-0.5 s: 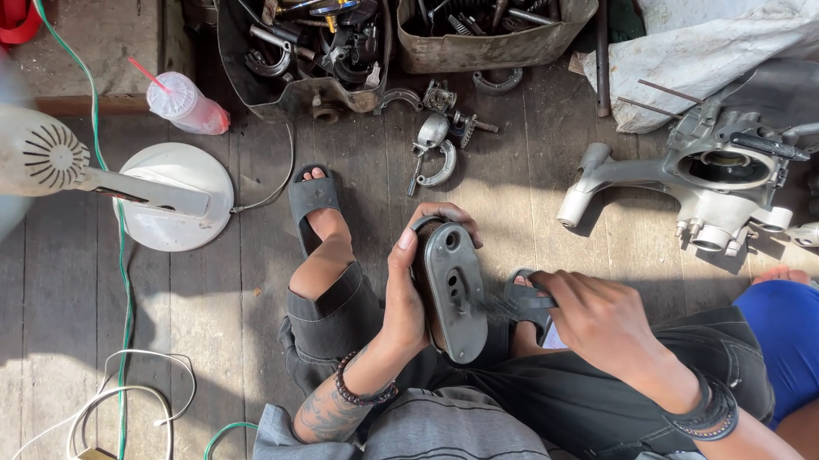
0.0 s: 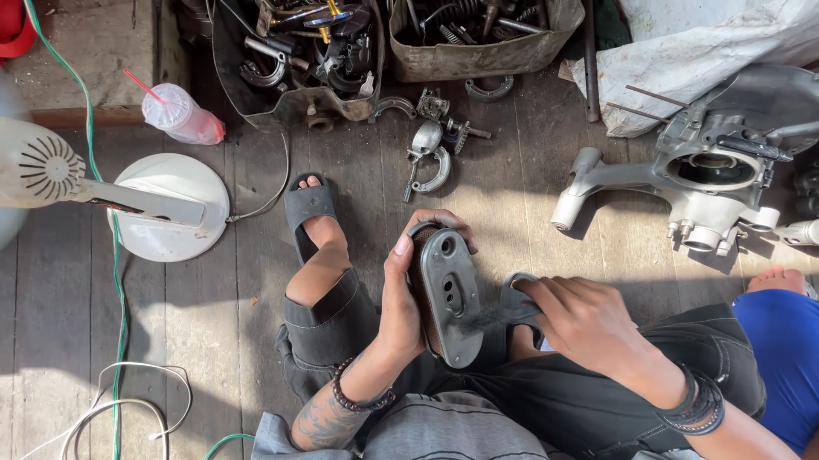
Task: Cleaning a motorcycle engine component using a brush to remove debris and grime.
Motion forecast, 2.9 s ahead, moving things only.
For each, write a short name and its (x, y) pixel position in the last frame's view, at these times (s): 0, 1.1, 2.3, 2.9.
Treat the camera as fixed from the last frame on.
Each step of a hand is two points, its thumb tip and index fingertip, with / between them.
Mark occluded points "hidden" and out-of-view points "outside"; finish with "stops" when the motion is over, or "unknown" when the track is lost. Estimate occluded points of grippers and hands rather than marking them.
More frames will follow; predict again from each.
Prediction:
oval metal air filter: (447, 296) (445, 342) (456, 305) (448, 247)
black-handled scrub brush: (512, 310) (615, 256) (574, 234) (512, 279)
left hand: (407, 241)/(459, 227) (460, 318)/(439, 321) (458, 254)/(467, 260) (406, 203)/(452, 198)
right hand: (539, 310)/(527, 287) (613, 255)/(629, 244) (587, 275)/(594, 248) (531, 270)/(516, 260)

